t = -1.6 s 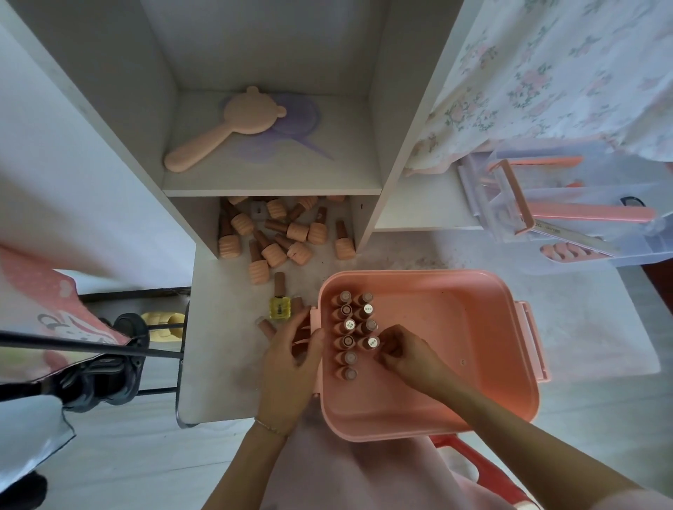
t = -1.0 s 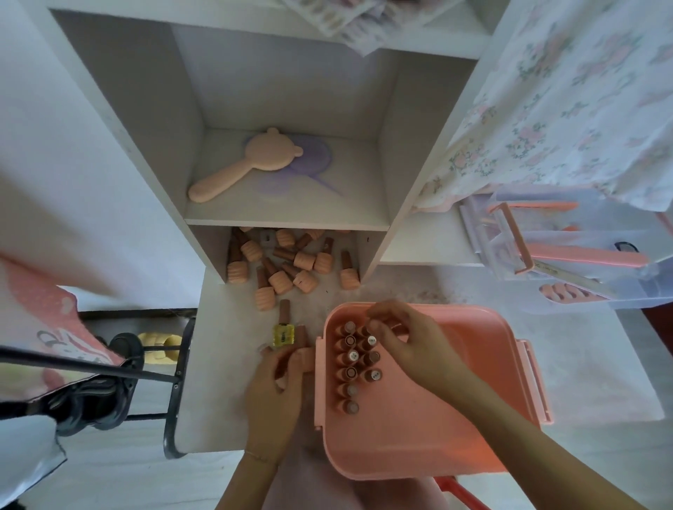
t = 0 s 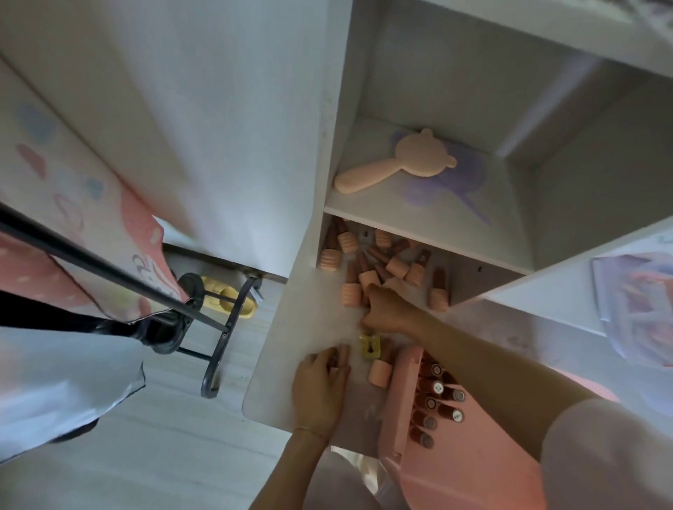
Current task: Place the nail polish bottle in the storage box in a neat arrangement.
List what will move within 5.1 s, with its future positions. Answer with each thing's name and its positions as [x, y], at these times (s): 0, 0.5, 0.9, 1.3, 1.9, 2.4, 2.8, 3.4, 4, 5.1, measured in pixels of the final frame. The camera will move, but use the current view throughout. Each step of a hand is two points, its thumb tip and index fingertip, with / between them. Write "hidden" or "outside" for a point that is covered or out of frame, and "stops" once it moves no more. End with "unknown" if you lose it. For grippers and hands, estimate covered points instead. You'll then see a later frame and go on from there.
yellow nail polish bottle: [369, 342] [386, 304] [507, 387] [519, 442] [466, 445] [464, 451] [450, 435] [443, 430] stops
ribbed peach nail polish bottle: [339, 363] [346, 369] [359, 383] [356, 398] [405, 398] [402, 405] [400, 408] [402, 409] [397, 409] [529, 490]
left hand: [345, 353]/[342, 351] [348, 359]/[342, 352] [360, 372]/[351, 377] [344, 376]/[351, 379] [416, 393]/[403, 374] [409, 391]/[398, 377] [406, 389]/[397, 379] [408, 390]/[402, 382] [405, 391]/[393, 381] [408, 393]/[410, 369]
right hand: [364, 323]/[366, 296] [392, 296]/[394, 293] [537, 375]/[523, 377] [515, 439]/[525, 437] [459, 451]/[454, 431] [458, 451]/[461, 436] [442, 435]/[452, 433] [433, 431]/[446, 428] [450, 443]/[454, 423] [501, 475]/[508, 473]

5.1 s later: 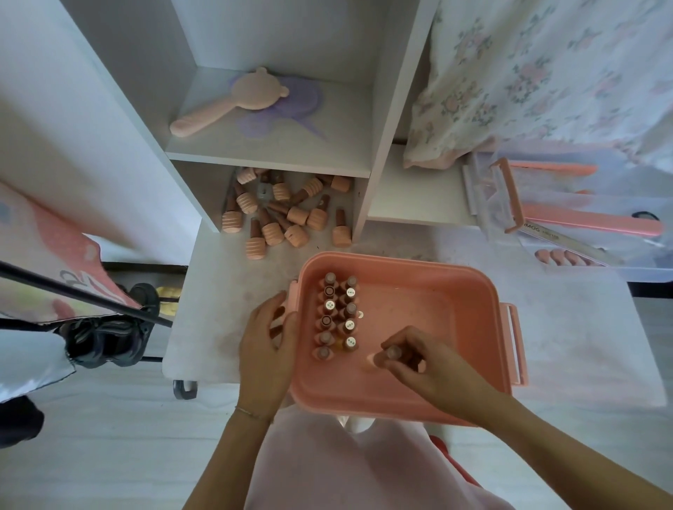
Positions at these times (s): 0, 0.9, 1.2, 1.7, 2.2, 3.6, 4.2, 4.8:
ribbed peach nail polish bottle: [386, 356] [359, 363] [356, 362] [350, 359] stops
right hand: [378, 358]/[383, 355] [366, 374]/[365, 356] [358, 366]/[363, 358] [352, 366]/[361, 358] [345, 364]/[359, 357] [347, 364]/[362, 366] [362, 346]/[359, 340] [351, 369]/[367, 366]

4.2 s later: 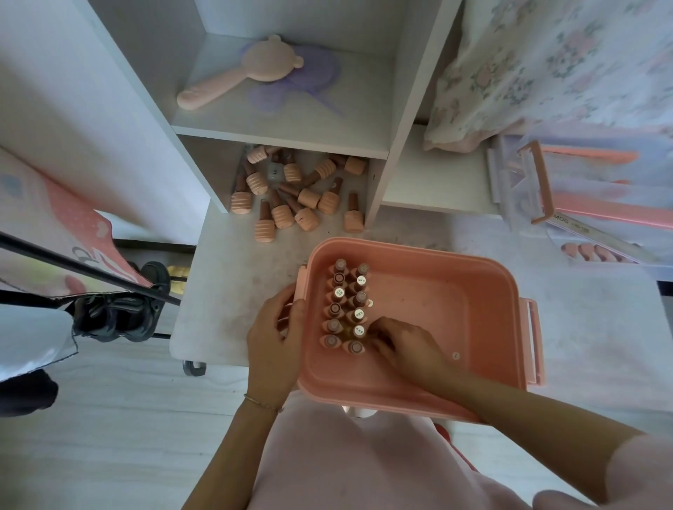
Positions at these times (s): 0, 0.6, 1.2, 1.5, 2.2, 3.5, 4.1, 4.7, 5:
smooth peach nail polish bottle: [304, 217] [304, 217] [304, 217] [304, 217] hidden [406, 282] [389, 277] [383, 277] [382, 278]
ribbed peach nail polish bottle: [264, 225] [264, 225] [264, 225] [264, 225] [262, 218] [305, 234] [312, 239] stops
left hand: [297, 300]/[302, 281] [298, 300]/[303, 282] [298, 301]/[304, 284] [301, 302]/[306, 296] [264, 222]/[264, 227] [321, 237]/[321, 231] [324, 242]/[314, 223] stops
right hand: [370, 336]/[368, 329] [359, 358]/[375, 355] [375, 350]/[377, 347] [377, 284]/[365, 274] [295, 209]/[301, 206] [390, 291]/[396, 286] [385, 284]/[387, 275] [379, 284]/[381, 274] [379, 287]/[383, 274]

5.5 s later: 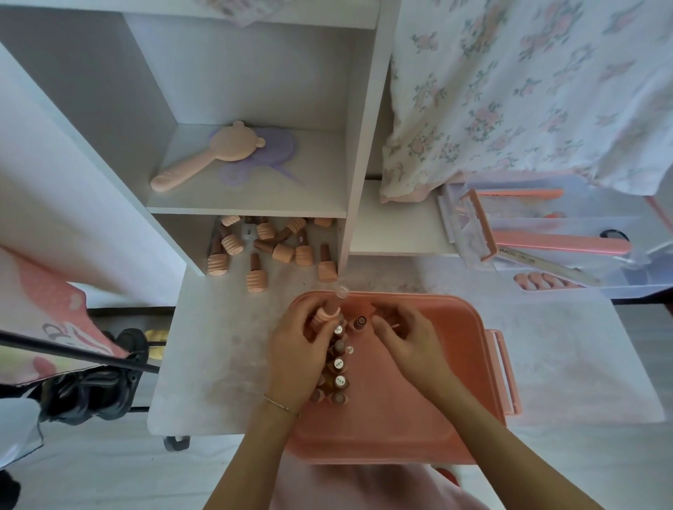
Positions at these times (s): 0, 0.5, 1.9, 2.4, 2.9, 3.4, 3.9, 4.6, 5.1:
ribbed peach nail polish bottle: [328, 311] [367, 335] [361, 337] stops
left hand: [336, 315]/[339, 297] [354, 346]/[339, 303] [291, 306]/[303, 293] stops
right hand: [371, 317]/[368, 304] [378, 335]/[380, 326] [360, 348]/[365, 337] [358, 345]/[366, 337] [357, 348]/[365, 336] [368, 326]/[364, 315] stops

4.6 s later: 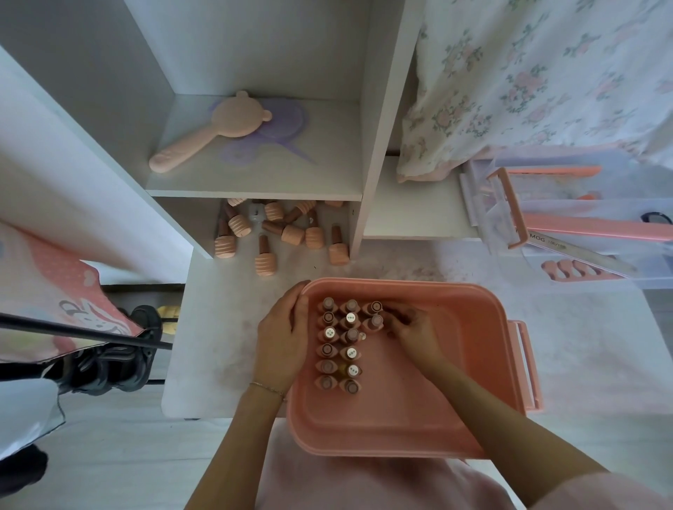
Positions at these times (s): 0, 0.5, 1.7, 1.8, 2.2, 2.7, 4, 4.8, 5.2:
smooth peach nail polish bottle: [313, 233] [313, 233] [313, 233] [313, 233] [313, 233] [313, 233] hidden [286, 247] [317, 254]
ribbed peach nail polish bottle: [265, 259] [265, 259] [265, 259] [265, 259] [265, 259] [265, 259] [265, 259] [231, 268] [252, 269]
left hand: [302, 294]/[314, 281] [302, 295]/[314, 281] [302, 294]/[314, 281] [302, 294]/[314, 281] [302, 294]/[313, 281] [302, 295]/[314, 280] [251, 267]/[251, 259] [240, 265]/[236, 260] [262, 270]/[260, 253]
right hand: [382, 313]/[373, 301] [381, 316]/[374, 303] [378, 336]/[380, 325] [388, 334]/[383, 322] [387, 316]/[375, 301] [385, 311]/[375, 301] [294, 244]/[293, 232] [281, 254]/[297, 245] [300, 278]/[307, 264]

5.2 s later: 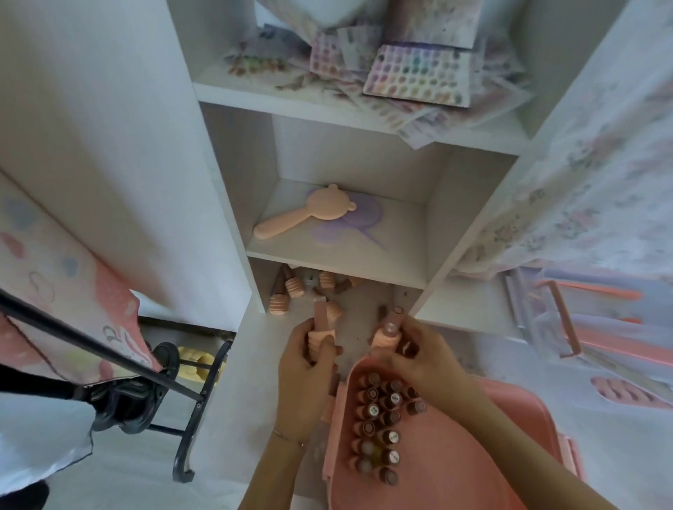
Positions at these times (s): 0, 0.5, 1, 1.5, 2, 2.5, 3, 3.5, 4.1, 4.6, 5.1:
smooth peach nail polish bottle: [388, 333] [446, 439] [421, 429] [416, 425] stops
ribbed peach nail polish bottle: [321, 334] [353, 358] [357, 361] [355, 360] [355, 359] [360, 362] [412, 421] [443, 454] [420, 453] [413, 445] [411, 444]
left hand: [327, 336]/[329, 321] [362, 356]/[355, 338] [363, 362]/[356, 339] [363, 360]/[357, 339] [362, 360]/[356, 338] [367, 363]/[362, 342] [406, 433]/[420, 407] [346, 388]/[348, 372] [346, 390]/[356, 378] [345, 390]/[355, 379] [347, 390]/[362, 381]
right hand: [365, 352]/[373, 339] [434, 450]/[429, 433] [413, 437]/[416, 423] [414, 435]/[416, 423] [412, 434]/[420, 426] [431, 440]/[433, 432] [426, 420]/[428, 417] [441, 459]/[441, 453] [420, 460]/[422, 450] [412, 454]/[420, 448] [409, 454]/[417, 445]

